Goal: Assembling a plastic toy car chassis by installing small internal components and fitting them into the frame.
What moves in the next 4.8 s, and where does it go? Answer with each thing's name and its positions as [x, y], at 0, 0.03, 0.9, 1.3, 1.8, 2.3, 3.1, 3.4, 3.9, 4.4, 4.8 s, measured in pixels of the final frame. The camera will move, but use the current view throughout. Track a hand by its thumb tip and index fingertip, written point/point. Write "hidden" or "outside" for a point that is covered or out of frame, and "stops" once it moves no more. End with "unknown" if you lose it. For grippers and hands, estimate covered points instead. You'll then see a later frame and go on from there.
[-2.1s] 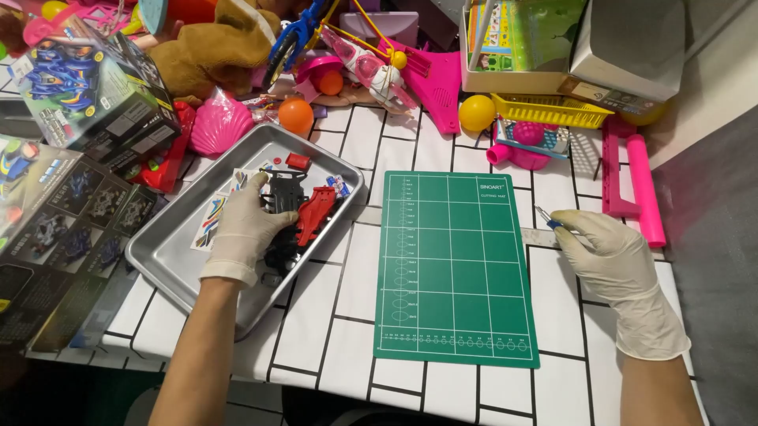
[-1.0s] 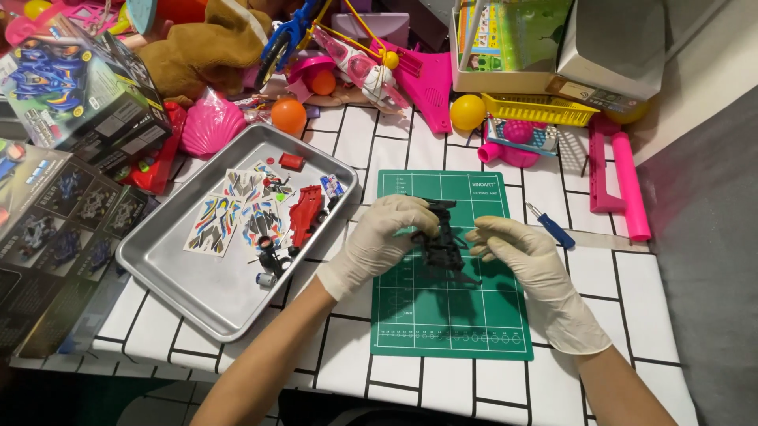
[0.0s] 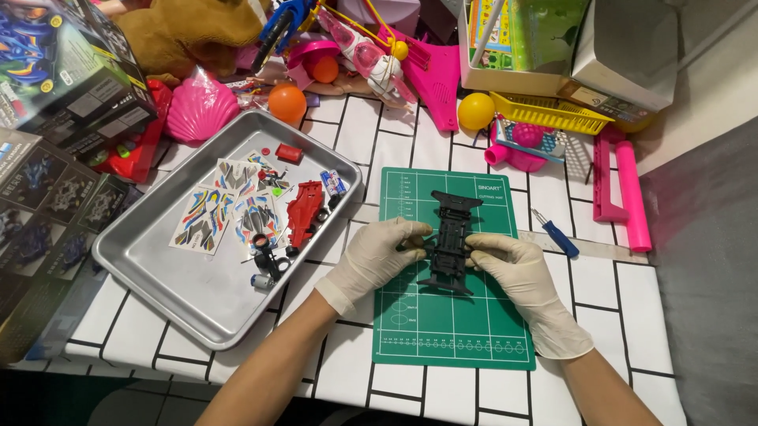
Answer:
black toy car chassis: [450, 243] [450, 242] [451, 247] [453, 247] [454, 248] [451, 249] [446, 256] [457, 256] stops
left hand: [426, 253]/[430, 230] [426, 254]/[430, 232] [422, 261]/[423, 244] [423, 261]/[425, 243] [423, 262]/[425, 245] [425, 261]/[426, 246] [402, 209]/[412, 191] [304, 165]/[306, 148] [296, 187]/[293, 168] [307, 169]/[318, 161] [343, 171]/[352, 166]
right hand: [468, 255]/[466, 236] [468, 256]/[466, 236] [467, 256]/[462, 252] [466, 259]/[462, 253] [465, 259]/[462, 255] [465, 261]/[461, 255] [468, 255]/[464, 247] [467, 256]/[463, 247] [469, 255]/[465, 248] [469, 253]/[466, 246] [495, 241]/[496, 231]

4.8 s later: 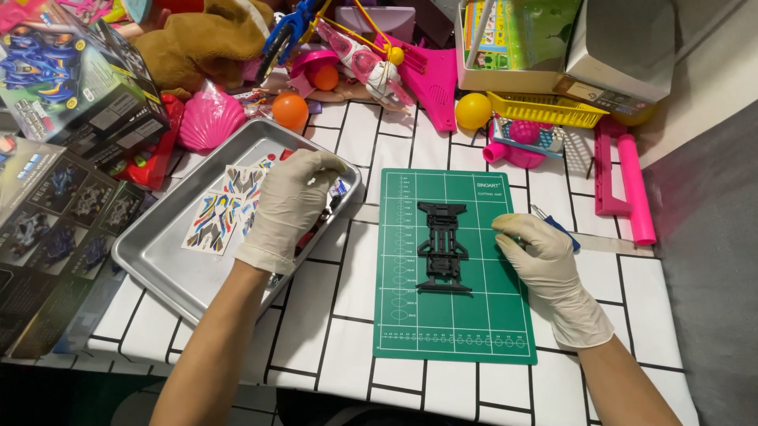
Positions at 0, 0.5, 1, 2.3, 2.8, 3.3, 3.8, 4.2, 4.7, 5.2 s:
left hand: [340, 172]/[347, 166] [286, 202]/[291, 193] [270, 177]/[278, 170] [378, 195]/[380, 183] [450, 259]/[454, 248] [436, 230]/[439, 214] [440, 283]/[438, 235] [438, 275]/[435, 246] stops
right hand: [491, 236]/[492, 227] [494, 233]/[495, 224] [497, 233]/[496, 226] [472, 244]/[471, 244] [455, 263]/[454, 270] [461, 252]/[460, 252] [452, 253]/[451, 245] [448, 252]/[445, 246] [450, 252]/[445, 247] [452, 250]/[444, 253]

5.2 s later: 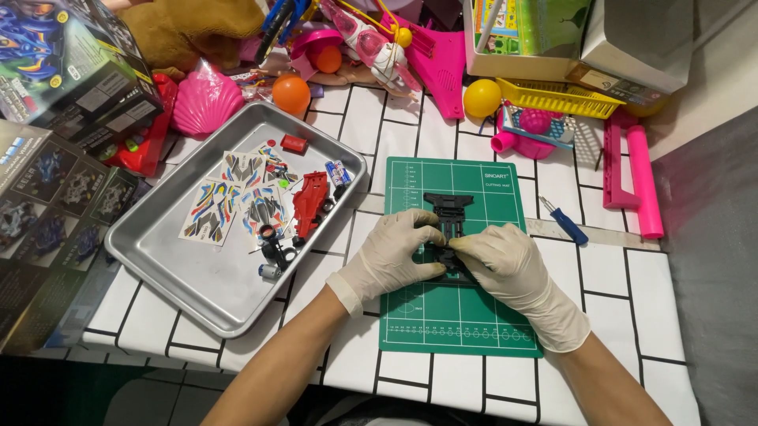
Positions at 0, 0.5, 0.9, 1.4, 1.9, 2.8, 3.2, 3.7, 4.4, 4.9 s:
right hand: [460, 244]/[452, 247] [462, 245]/[456, 247] [449, 251]/[450, 235] [455, 252]/[448, 237] [452, 254]/[447, 237] [458, 242]/[451, 229] [463, 243]/[453, 229] [465, 245]/[453, 237] [472, 247]/[454, 238] [467, 258]/[444, 248]

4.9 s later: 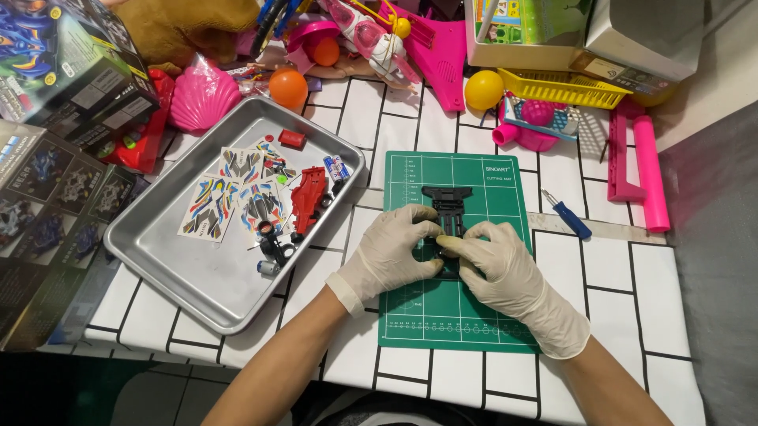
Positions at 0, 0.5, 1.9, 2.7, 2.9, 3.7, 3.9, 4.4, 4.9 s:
right hand: [467, 252]/[444, 243] [475, 248]/[448, 234] [469, 252]/[437, 234] [465, 252]/[441, 241] [467, 250]/[441, 238] [461, 253]/[434, 229] [466, 253]/[437, 234] [466, 254]/[435, 235] [502, 237]/[474, 223]

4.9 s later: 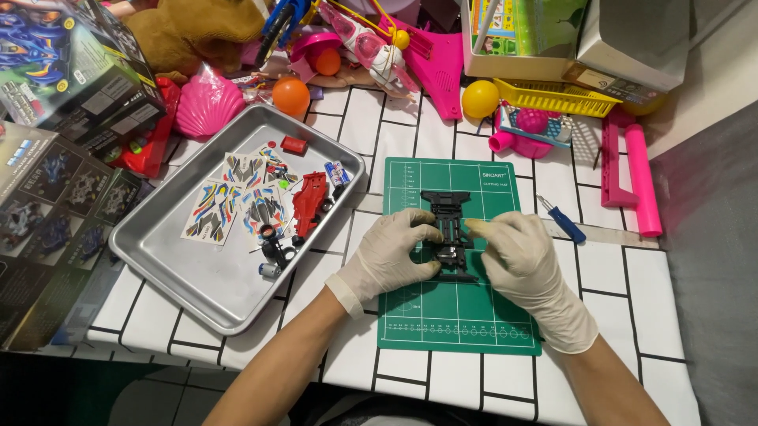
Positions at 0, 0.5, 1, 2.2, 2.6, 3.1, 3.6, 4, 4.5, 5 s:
left hand: [438, 266]/[440, 240] [446, 255]/[443, 230] [307, 132]/[315, 109] [416, 199]/[423, 178] [450, 245]/[451, 228] [450, 249]/[451, 233] [453, 244]/[455, 228] [439, 238]/[442, 218] [441, 289]/[438, 208] [439, 283]/[441, 210]
right hand: [498, 240]/[471, 226] [509, 222]/[494, 214] [499, 227]/[487, 219] [479, 236]/[477, 229] [458, 246]/[460, 243] [452, 242]/[445, 247] [454, 239]/[450, 244] [451, 238]/[451, 222] [445, 246]/[442, 221] [449, 248]/[440, 223]

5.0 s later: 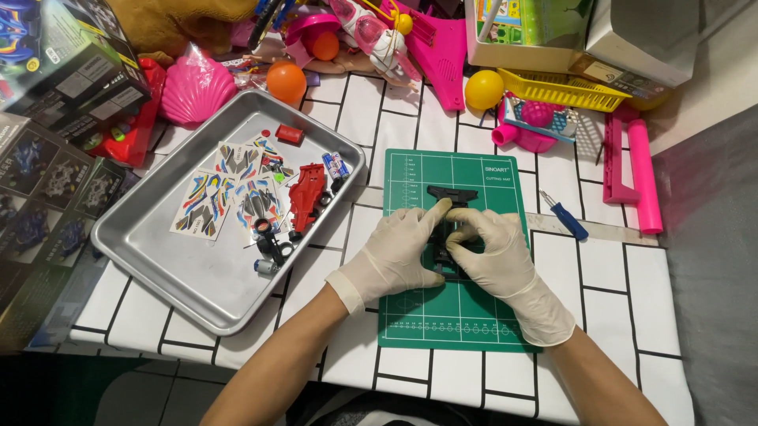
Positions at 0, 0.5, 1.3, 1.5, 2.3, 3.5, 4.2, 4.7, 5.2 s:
right hand: [452, 245]/[444, 220] [453, 245]/[445, 227] [451, 245]/[441, 225] [451, 249]/[442, 225] [450, 247]/[444, 221] [453, 245]/[443, 221] [464, 246]/[443, 225] [467, 248]/[446, 225] [474, 246]/[448, 227]

